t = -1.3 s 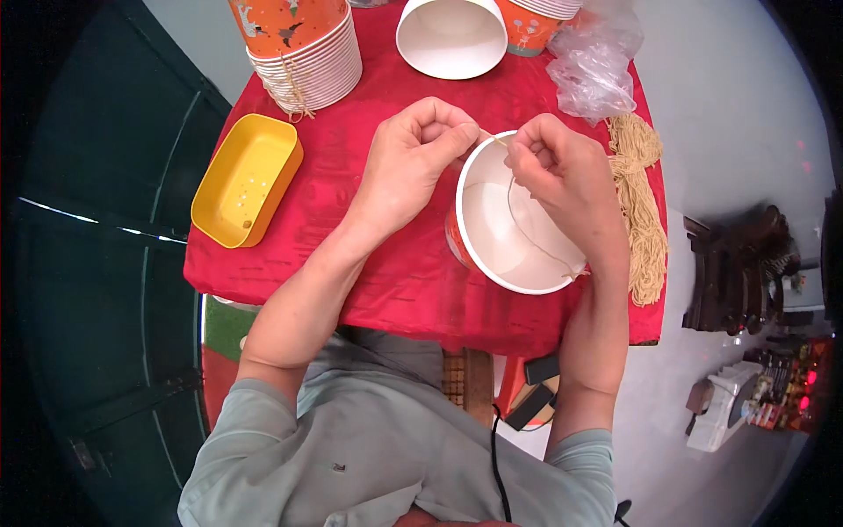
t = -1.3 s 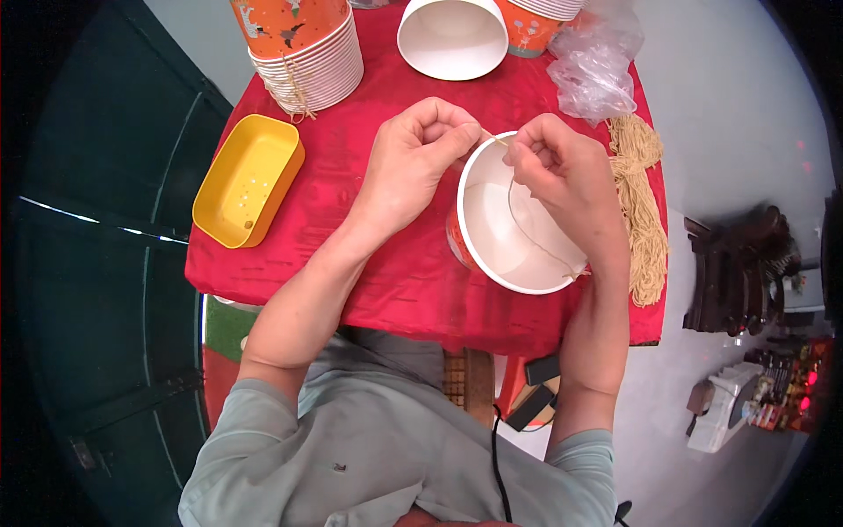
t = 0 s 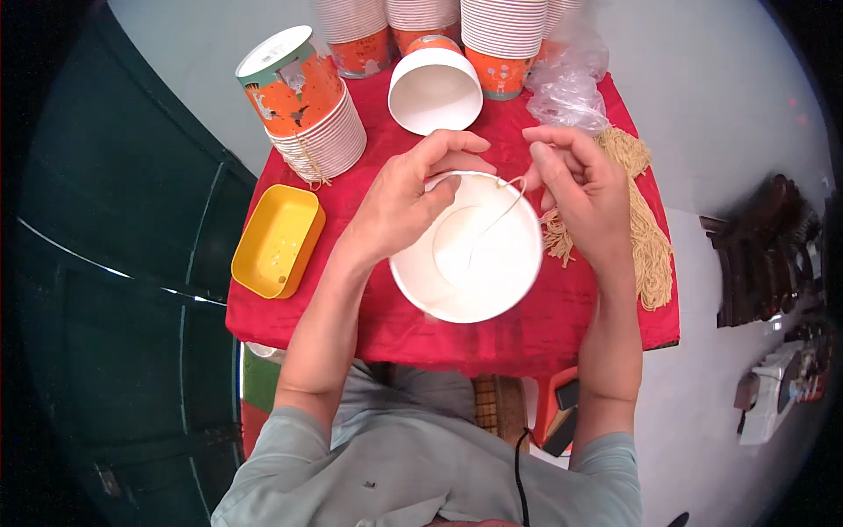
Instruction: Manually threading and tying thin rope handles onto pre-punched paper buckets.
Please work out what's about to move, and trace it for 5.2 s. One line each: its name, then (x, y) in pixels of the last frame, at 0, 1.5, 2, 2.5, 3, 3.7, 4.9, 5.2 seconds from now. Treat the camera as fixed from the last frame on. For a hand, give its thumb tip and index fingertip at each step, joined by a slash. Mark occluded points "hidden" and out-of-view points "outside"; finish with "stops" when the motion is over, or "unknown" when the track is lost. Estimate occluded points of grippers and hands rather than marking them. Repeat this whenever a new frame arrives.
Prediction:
orange paper bucket: (466, 245) (410, 202) (409, 201) (412, 201) (415, 202) (499, 170) (491, 188) (489, 188)
thin tan rope handle: (502, 213) (440, 222) (447, 203) (441, 222) (438, 226) (482, 132) (461, 156) (454, 154)
left hand: (454, 188)/(479, 143) (477, 201)/(466, 203) (461, 203)/(459, 205) (462, 200)/(460, 204) (463, 197)/(461, 202) (494, 207)/(496, 206) (475, 205)/(476, 212) (480, 188)/(490, 197)
right hand: (537, 149)/(527, 138) (478, 171)/(479, 183) (484, 180)/(472, 201) (483, 188)/(475, 196) (493, 187)/(483, 198) (497, 202)/(510, 196) (491, 203)/(498, 196) (494, 209)/(497, 203)

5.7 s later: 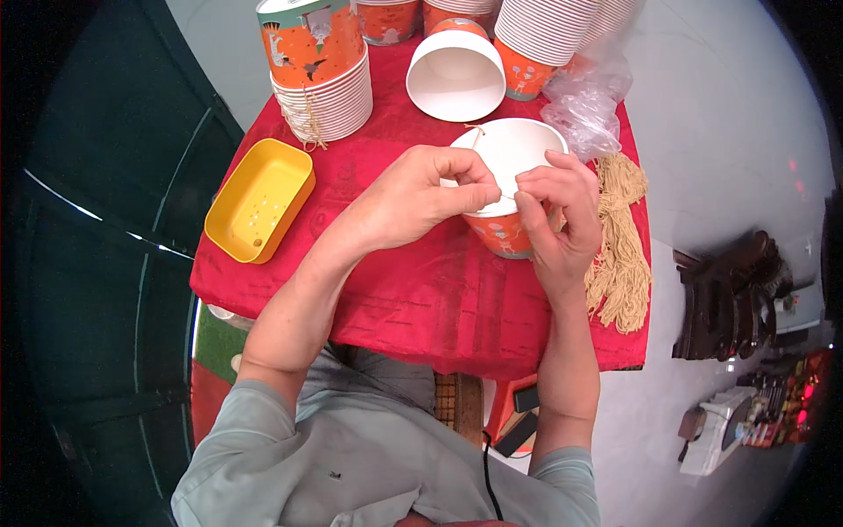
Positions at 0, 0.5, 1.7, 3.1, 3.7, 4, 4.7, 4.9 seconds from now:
orange paper bucket: (508, 184) (513, 186) (513, 179) (524, 198) (519, 193) (518, 192) (520, 188) (517, 183)
thin tan rope handle: (502, 195) (492, 145) (492, 146) (527, 164) (522, 160) (521, 154) (529, 153) (527, 152)
left hand: (489, 196)/(488, 198) (504, 188)/(506, 199) (506, 194)/(508, 198) (495, 191)/(486, 187) (496, 194)/(491, 190) (494, 197)/(488, 196) (498, 195)/(500, 179) (496, 190)/(500, 178)
right hand: (510, 200)/(521, 192) (516, 190)/(530, 187) (529, 183)/(531, 182) (506, 202)/(521, 198) (506, 205)/(516, 197) (509, 202)/(517, 189) (516, 197)/(521, 189) (515, 194)/(519, 188)

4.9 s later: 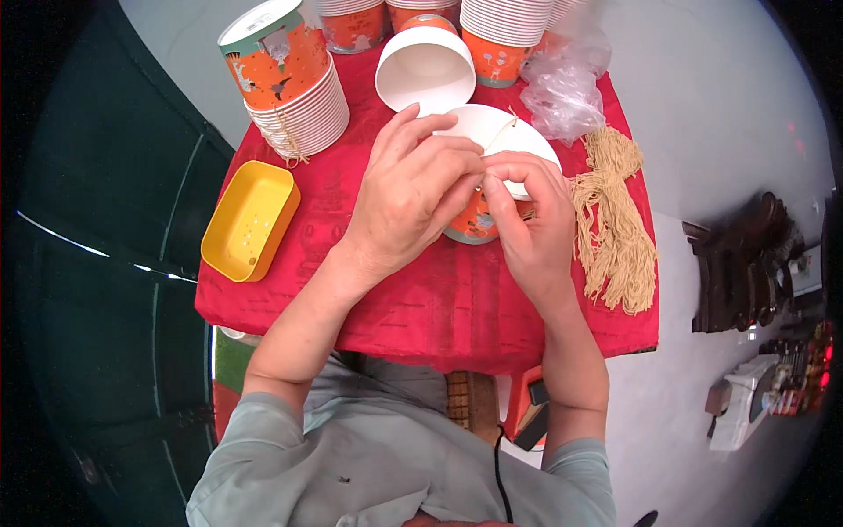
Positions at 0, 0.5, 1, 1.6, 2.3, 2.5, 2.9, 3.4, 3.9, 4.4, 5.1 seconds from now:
thin tan rope handle: (497, 137) (487, 146) (480, 146) (479, 146) (479, 139) (480, 139) (477, 140) (472, 138) stops
left hand: (470, 181)/(471, 168) (469, 183)/(465, 184) (466, 172)/(463, 180) (468, 180)/(464, 182) (464, 177)/(457, 178) (463, 176)/(455, 178) (458, 172)/(451, 175) (463, 169)/(453, 170) (459, 165)/(450, 160) (456, 167)/(447, 160) (450, 178)/(443, 177)
right hand: (491, 183)/(493, 176) (488, 189)/(497, 173) (484, 199)/(488, 182) (478, 194)/(483, 178) (490, 197)/(495, 188) (488, 197)/(494, 188) (492, 194)/(491, 185) (493, 189)/(496, 184) (487, 197)/(489, 190) (480, 206)/(476, 199) (470, 205)/(472, 183)

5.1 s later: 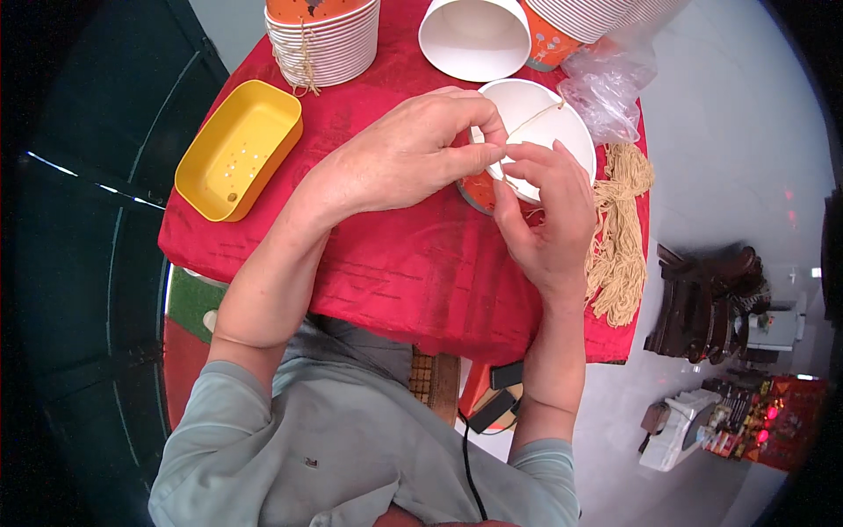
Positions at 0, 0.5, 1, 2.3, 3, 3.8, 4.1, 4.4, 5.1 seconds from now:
orange paper bucket: (527, 145) (530, 149) (528, 143) (527, 138) (529, 143) (527, 149) (498, 152) (487, 147) (470, 144)
thin tan rope handle: (524, 124) (527, 129) (525, 125) (526, 113) (529, 124) (534, 137) (492, 134) (407, 131) (437, 146)
left hand: (494, 153)/(483, 149) (495, 175)/(495, 158) (494, 186)/(497, 172) (484, 163)/(487, 156) (479, 168)/(484, 160) (481, 162)/(483, 155) (455, 159)/(453, 150) (403, 113)/(390, 115) (484, 77)/(466, 81)
right hand: (501, 185)/(515, 165) (509, 188)/(520, 182) (511, 183)/(521, 179) (518, 204)/(530, 199) (507, 190)/(518, 180) (498, 190)/(514, 181) (472, 204)/(501, 194) (481, 189)/(515, 168) (517, 184)/(517, 150)

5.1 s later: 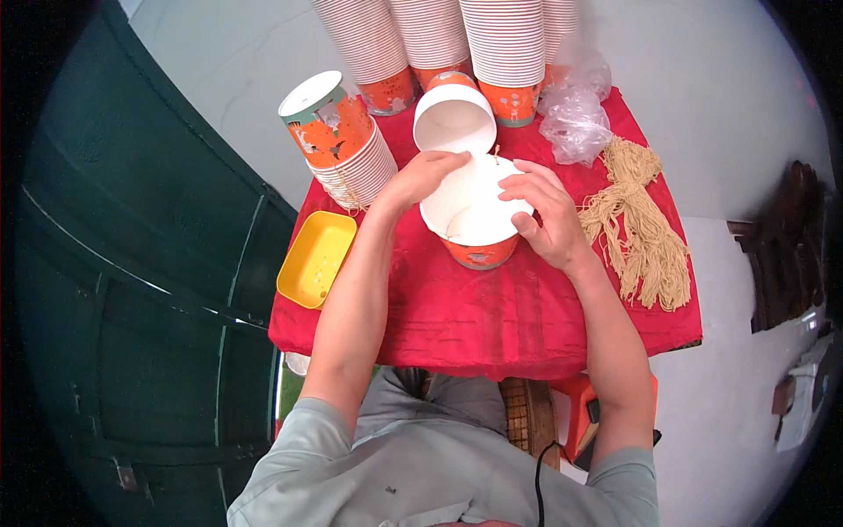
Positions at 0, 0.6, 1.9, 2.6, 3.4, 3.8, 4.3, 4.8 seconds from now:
orange paper bucket: (477, 209) (463, 222) (440, 218) (441, 223) (278, 101) (295, 81) (321, 104) (325, 114)
thin tan rope handle: (454, 220) (431, 241) hidden hidden hidden hidden hidden hidden
left hand: (467, 156)/(464, 164) (417, 217)/(419, 180) (450, 273)/(379, 201) (450, 293)/(377, 214) (264, 128)/(212, 106) (287, 83)/(246, 65) (319, 104)/(281, 83) (325, 113)/(286, 91)
right hand: (504, 221)/(507, 198) (485, 245)/(492, 178) (505, 190)/(475, 186) (494, 197)/(466, 215) (463, 235)/(449, 228) (454, 260)/(446, 249) stops

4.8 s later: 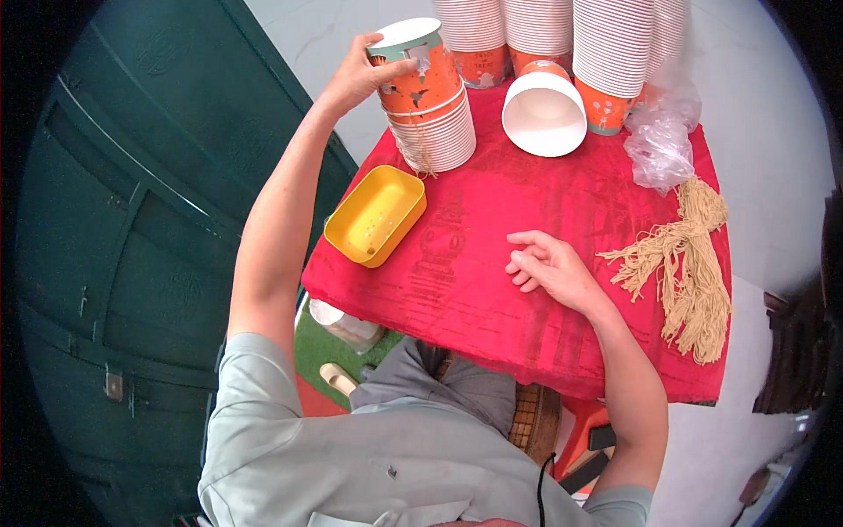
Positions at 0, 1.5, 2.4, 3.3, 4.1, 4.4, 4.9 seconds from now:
short stack of orange paper buckets: (544, 109) (544, 109) (544, 109) (554, 110) (569, 140) (566, 141) (571, 147)
left hand: (416, 67)/(377, 38) (542, 364)/(571, 372) (530, 524)/(603, 496) (527, 120)/(524, 108) (535, 193)/(566, 158) (533, 193)/(563, 160) (536, 199)/(571, 171)
right hand: (514, 253)/(507, 242) (511, 251)/(504, 240) (510, 255)/(503, 243) (532, 238)/(525, 225) (601, 191)/(580, 186) (592, 197)/(575, 189) (599, 194)/(577, 192)

